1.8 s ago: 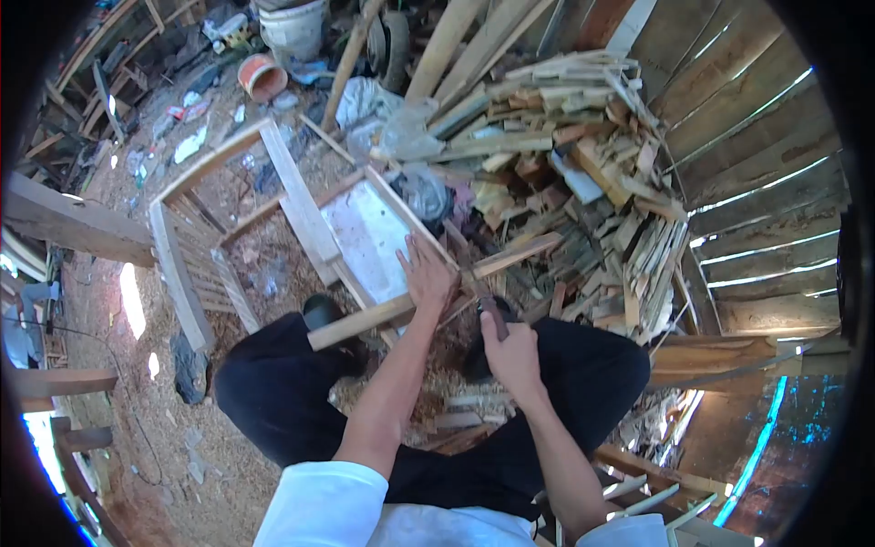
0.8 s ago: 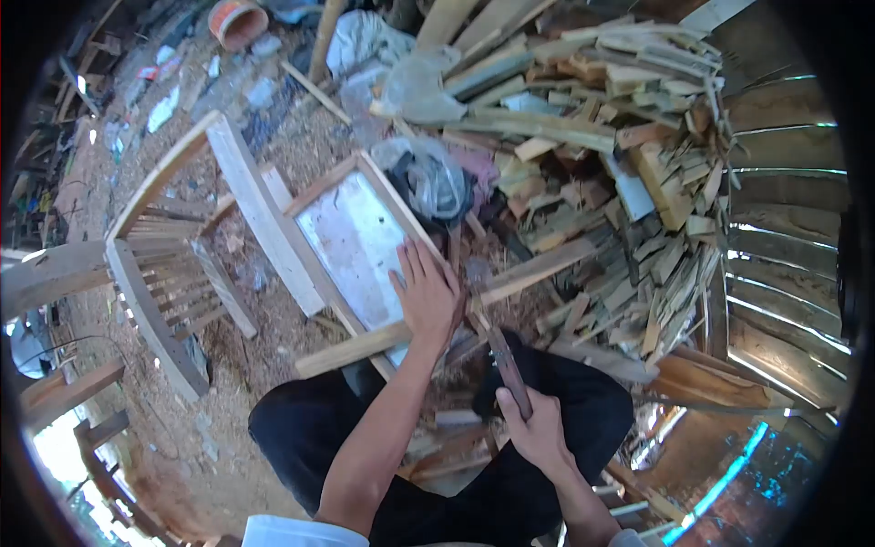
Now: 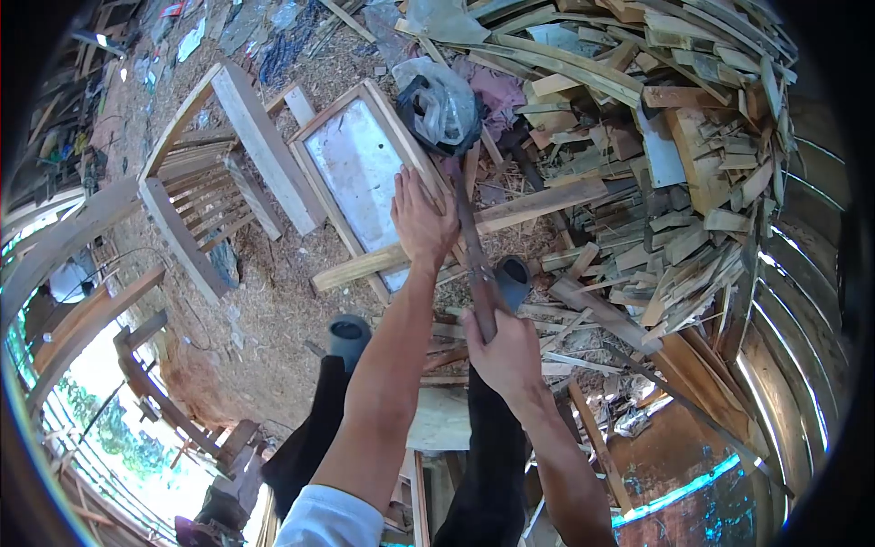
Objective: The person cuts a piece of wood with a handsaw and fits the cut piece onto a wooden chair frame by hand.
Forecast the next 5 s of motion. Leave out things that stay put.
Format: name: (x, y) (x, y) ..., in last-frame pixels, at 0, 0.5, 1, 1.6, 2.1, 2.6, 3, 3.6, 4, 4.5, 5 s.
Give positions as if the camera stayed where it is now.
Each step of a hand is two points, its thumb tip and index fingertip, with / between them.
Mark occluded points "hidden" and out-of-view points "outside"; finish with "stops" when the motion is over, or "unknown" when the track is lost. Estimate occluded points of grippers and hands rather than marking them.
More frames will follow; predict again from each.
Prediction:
handsaw with a wooden handle: (472, 246) (464, 226) (454, 233) (447, 206) (461, 221) (457, 219) (459, 229) (465, 238) (457, 215) (454, 217) (462, 247)
left hand: (446, 193)/(412, 169) (433, 189)/(406, 169) stops
right hand: (467, 311)/(486, 331) (476, 291)/(493, 319) (452, 293)/(474, 295) (450, 248)/(467, 262) (463, 269)/(474, 278) (459, 260)/(470, 263) (463, 288)/(472, 291) (470, 294)/(478, 286) (458, 257)/(471, 257) (458, 269)/(467, 282) (465, 297)/(473, 311)

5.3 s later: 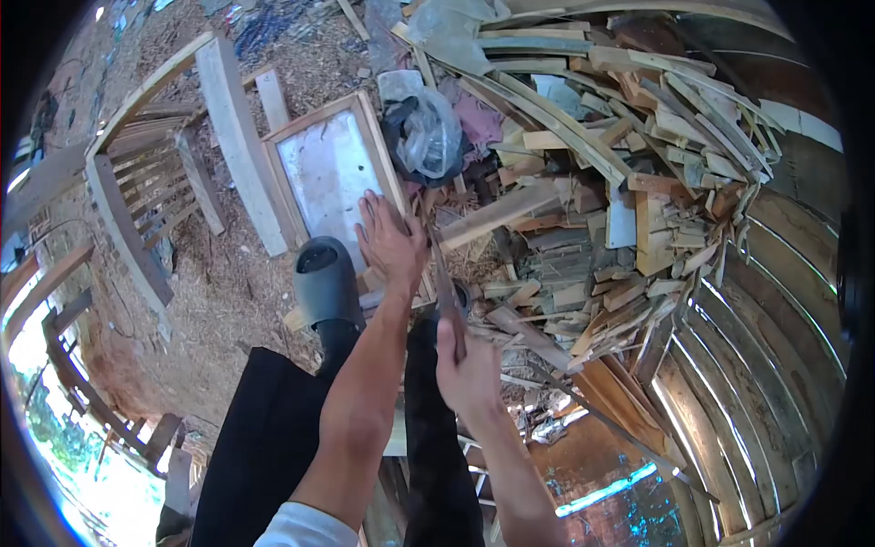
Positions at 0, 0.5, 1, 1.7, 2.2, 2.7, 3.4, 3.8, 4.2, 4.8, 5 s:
handsaw with a wooden handle: (442, 278) (448, 306) (447, 304) (439, 262) (440, 305) (427, 234) (438, 264) (448, 280) (521, 260) (490, 292) (484, 293)
long pale wooden strip: (424, 248) (419, 281) (418, 247) (421, 248) (416, 255) (416, 257) (418, 269) (416, 264) (424, 260) (443, 236) (440, 238)
left hand: (404, 215)/(378, 194) (416, 235)/(384, 212) (394, 208)/(376, 188) (395, 213)/(377, 192) (396, 216)/(378, 192) (395, 217)/(379, 192) (402, 224)/(381, 198) (399, 222)/(379, 198) (435, 250)/(417, 227) (444, 251)/(443, 224) (443, 250)/(436, 223)
right hand: (445, 320)/(450, 333) (446, 351)/(446, 368) (456, 357)/(469, 383) (444, 300)/(456, 325) (447, 356)/(459, 380) (429, 263)/(437, 289) (439, 297)/(443, 310) (450, 322)/(453, 334) (527, 327)/(519, 351) (494, 336)/(494, 351) (493, 339)/(495, 355)

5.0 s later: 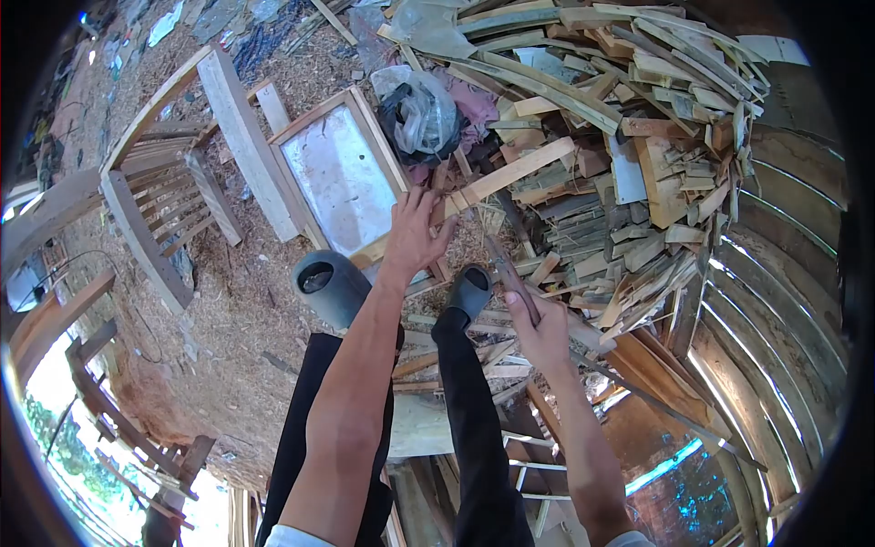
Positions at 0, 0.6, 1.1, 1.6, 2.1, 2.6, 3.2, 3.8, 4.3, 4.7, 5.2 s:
handsaw with a wooden handle: (494, 250) (490, 268) (462, 219) (471, 225) (454, 209) (477, 232) (451, 196) (471, 243) (483, 266) (459, 212) (460, 204)
left hand: (449, 219)/(439, 194) (407, 175)/(374, 169) (413, 176)/(377, 167) (411, 177)/(376, 168) (421, 190)/(377, 172) (421, 185)/(378, 166) (421, 187)/(378, 167) (418, 184)/(376, 165) (422, 196)/(379, 175) (408, 169)/(380, 168) (415, 179)/(376, 167)
right hand: (509, 295)/(514, 316) (507, 323)/(515, 353) (475, 266)/(482, 276) (489, 278)/(501, 315) (454, 243)/(465, 270) (493, 267)/(504, 308) (465, 241)/(472, 264) (478, 282)/(488, 322) (489, 312)/(500, 348) (475, 265)/(486, 292) (469, 250)/(483, 265)

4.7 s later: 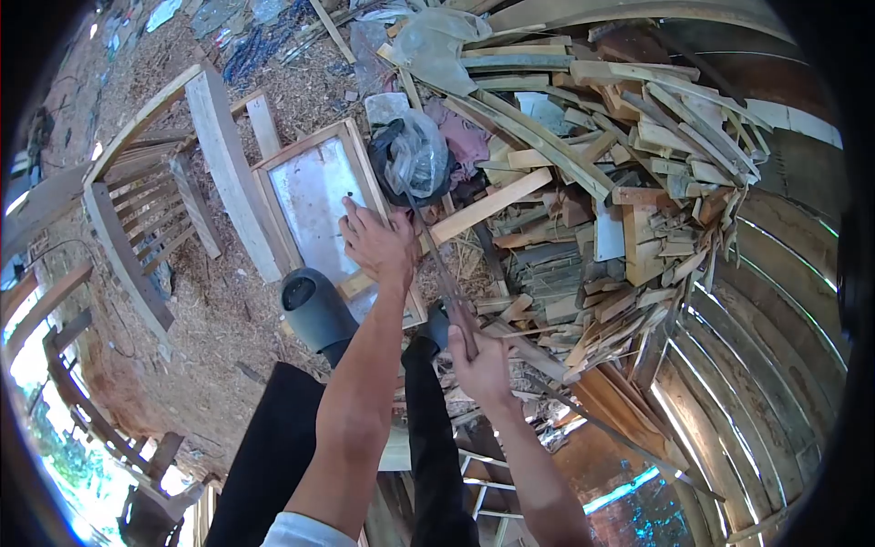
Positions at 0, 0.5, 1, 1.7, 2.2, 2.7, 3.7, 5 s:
handsaw with a wooden handle: (442, 273) (444, 278) (433, 244) (452, 305) (418, 231) (454, 298) (434, 248) (445, 289)
long pale wooden strip: (418, 245) (425, 260) (420, 259) (415, 265) (415, 261) (422, 262) (426, 264) (417, 242)
left hand: (395, 217)/(367, 211) (400, 228)/(363, 212) (398, 227)/(364, 207) (401, 229)/(364, 210) (401, 231)/(366, 212) (402, 229)/(366, 210) (402, 233)/(365, 210) (405, 237)/(400, 227)
right hand: (452, 329)/(460, 350) (449, 327)/(460, 336) (439, 277)/(443, 287) (474, 375)/(473, 391) (428, 262)/(438, 285) (471, 354)/(473, 377) (439, 277)/(447, 300) (452, 358)/(457, 355)

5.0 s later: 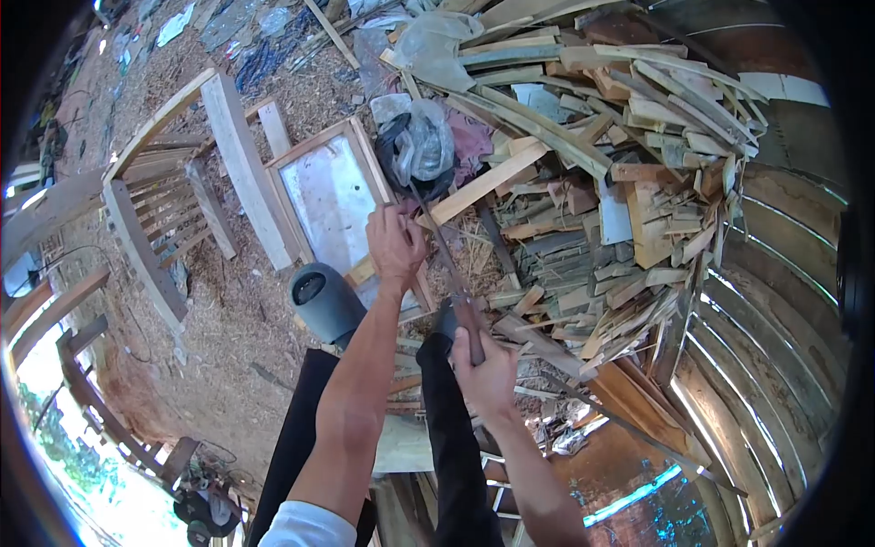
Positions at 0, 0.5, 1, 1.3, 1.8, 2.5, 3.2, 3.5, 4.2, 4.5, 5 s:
handsaw with a wooden handle: (448, 267) (467, 272) (493, 276) (472, 282) (476, 292) (445, 224) (434, 237) (486, 263) (457, 258) (451, 240) (467, 265)
long pale wooden strip: (421, 226) (425, 221) (438, 240) (430, 238) (429, 236) (434, 235) stops
left hand: (410, 222)/(404, 212) (421, 241)/(413, 215) (435, 237)/(425, 216) (390, 196)/(353, 197) (397, 199)/(359, 186) (396, 200)/(361, 186) (395, 202)/(364, 188) (421, 220)/(408, 206) (435, 226)/(425, 229) (434, 226)/(423, 232) (431, 225)/(427, 223)
right hand: (457, 335)/(463, 334) (492, 327)/(502, 331) (505, 322)/(508, 328) (488, 339)/(490, 342) (487, 356)/(494, 375) (456, 279)/(468, 297) (449, 325)/(466, 319) (502, 324)/(504, 338) (476, 333)/(486, 338) (461, 293)/(471, 306) (477, 308)/(483, 324)

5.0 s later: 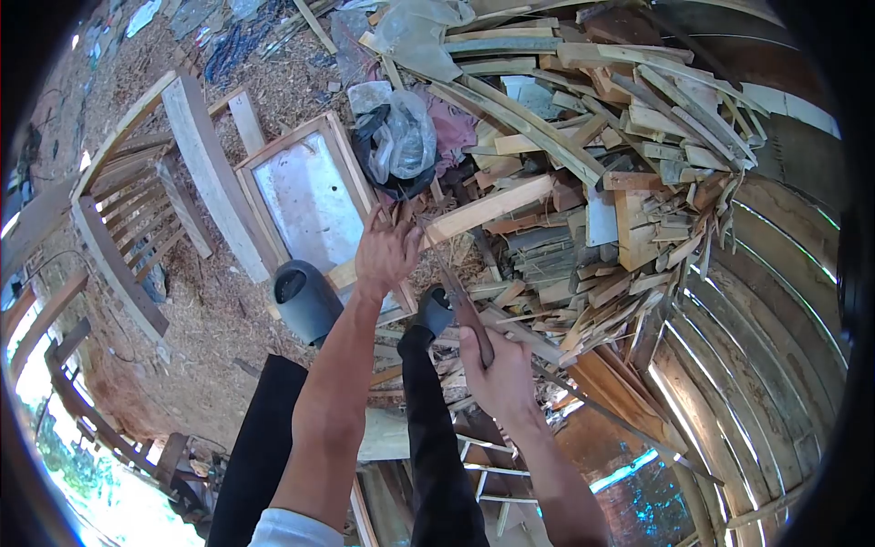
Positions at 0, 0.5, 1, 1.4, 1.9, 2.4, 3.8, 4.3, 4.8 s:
handsaw with a wooden handle: (453, 287) (438, 275) (432, 243) (435, 262) (425, 238) (438, 274) (424, 238) (448, 271) (435, 274)
left hand: (413, 231)/(408, 227) (414, 229)/(406, 230) (413, 233)/(407, 224) (415, 232)/(405, 211) (414, 225)/(405, 202) (411, 229)/(405, 228) (419, 242)/(402, 223) (421, 258)/(406, 238) (417, 269)/(405, 251)
right hand: (463, 334)/(469, 346) (445, 325)/(456, 340) (445, 289)/(450, 297) (449, 318)/(458, 319) (437, 275)/(444, 295) (459, 351)/(462, 350) (436, 259)/(448, 280) (458, 310)/(464, 322) (446, 325)/(454, 342)

